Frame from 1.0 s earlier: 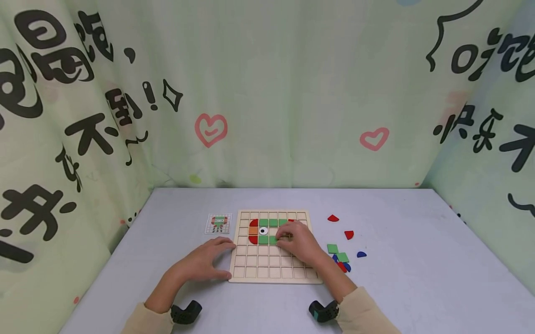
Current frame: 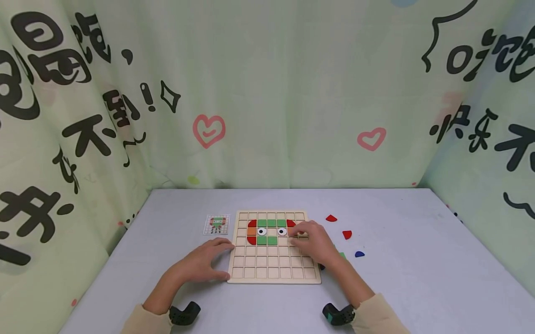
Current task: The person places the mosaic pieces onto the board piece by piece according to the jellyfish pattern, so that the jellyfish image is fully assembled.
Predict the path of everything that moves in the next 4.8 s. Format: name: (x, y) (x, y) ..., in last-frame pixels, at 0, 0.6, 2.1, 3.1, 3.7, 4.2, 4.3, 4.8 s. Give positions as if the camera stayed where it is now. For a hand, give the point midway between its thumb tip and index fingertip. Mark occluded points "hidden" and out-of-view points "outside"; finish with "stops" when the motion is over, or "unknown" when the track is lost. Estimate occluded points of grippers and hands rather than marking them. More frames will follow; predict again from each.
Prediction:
green square tile: hidden hidden (330, 247) (321, 241) (320, 241) (311, 240) (309, 240) (294, 242)
right hand: (296, 236) (313, 237) (335, 245) (327, 240) (328, 240) (319, 239) (316, 240) (303, 242)

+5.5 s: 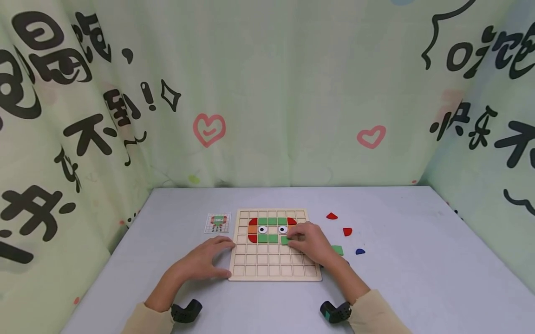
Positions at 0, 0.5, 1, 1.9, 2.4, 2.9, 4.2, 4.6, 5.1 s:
red quarter-circle tile: (347, 232) (347, 232) (347, 232) hidden hidden (347, 231) (341, 232) (332, 232) (317, 234)
right hand: (293, 239) (290, 238) (296, 236) (324, 235) (337, 234) (347, 231) (344, 231) (335, 232) (320, 233)

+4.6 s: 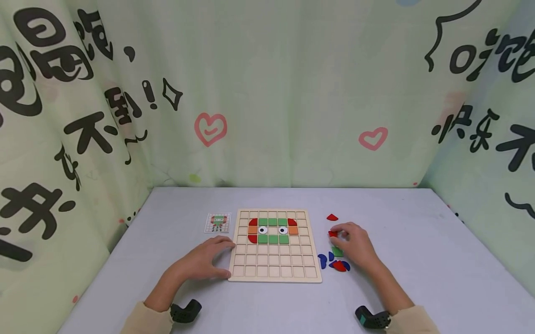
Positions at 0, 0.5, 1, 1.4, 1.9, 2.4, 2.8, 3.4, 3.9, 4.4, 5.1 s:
red quarter-circle tile: (333, 234) (317, 235) (304, 237) (300, 238) (297, 239) stops
right hand: (336, 233) (321, 234) (307, 237) (304, 238) (304, 237) (300, 238) (302, 236) (319, 237) (335, 243) (342, 256) (341, 260)

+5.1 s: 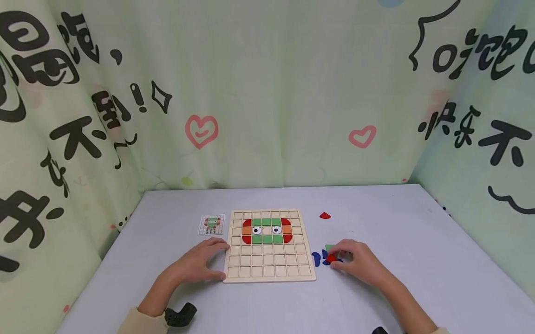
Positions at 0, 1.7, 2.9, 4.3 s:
red quarter-circle tile: (332, 258) (294, 251) (287, 253) (269, 250)
right hand: (334, 257) (299, 250) (292, 250) (277, 248)

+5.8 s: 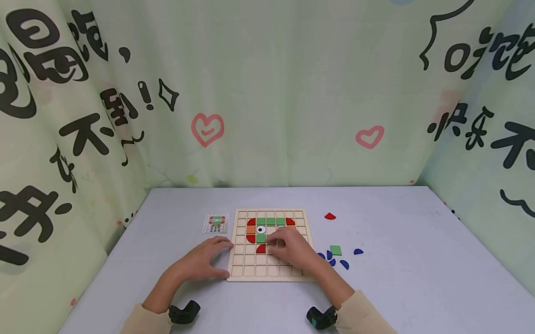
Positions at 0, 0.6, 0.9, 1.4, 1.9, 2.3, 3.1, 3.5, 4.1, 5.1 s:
green square tile: (336, 250) (336, 250) (336, 250) (336, 250) (336, 250) (335, 249) (333, 248) (326, 247) (312, 247) (287, 250)
right hand: (274, 244) (288, 243) (296, 243) (311, 242) (326, 244) (338, 247) (339, 246) (332, 244) (317, 244) (295, 249)

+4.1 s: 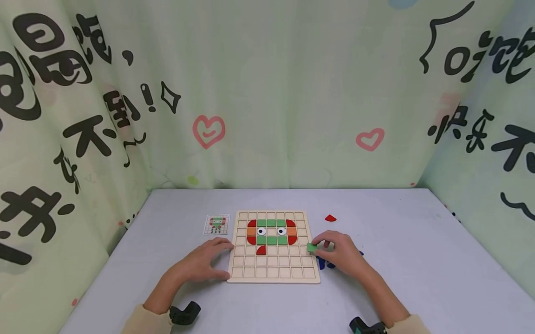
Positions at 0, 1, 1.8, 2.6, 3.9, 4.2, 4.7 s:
green square tile: (312, 249) (287, 252) (277, 252) (271, 250) stops
right hand: (317, 246) (295, 250) (286, 251) (280, 249) (308, 237) (317, 236) (325, 232)

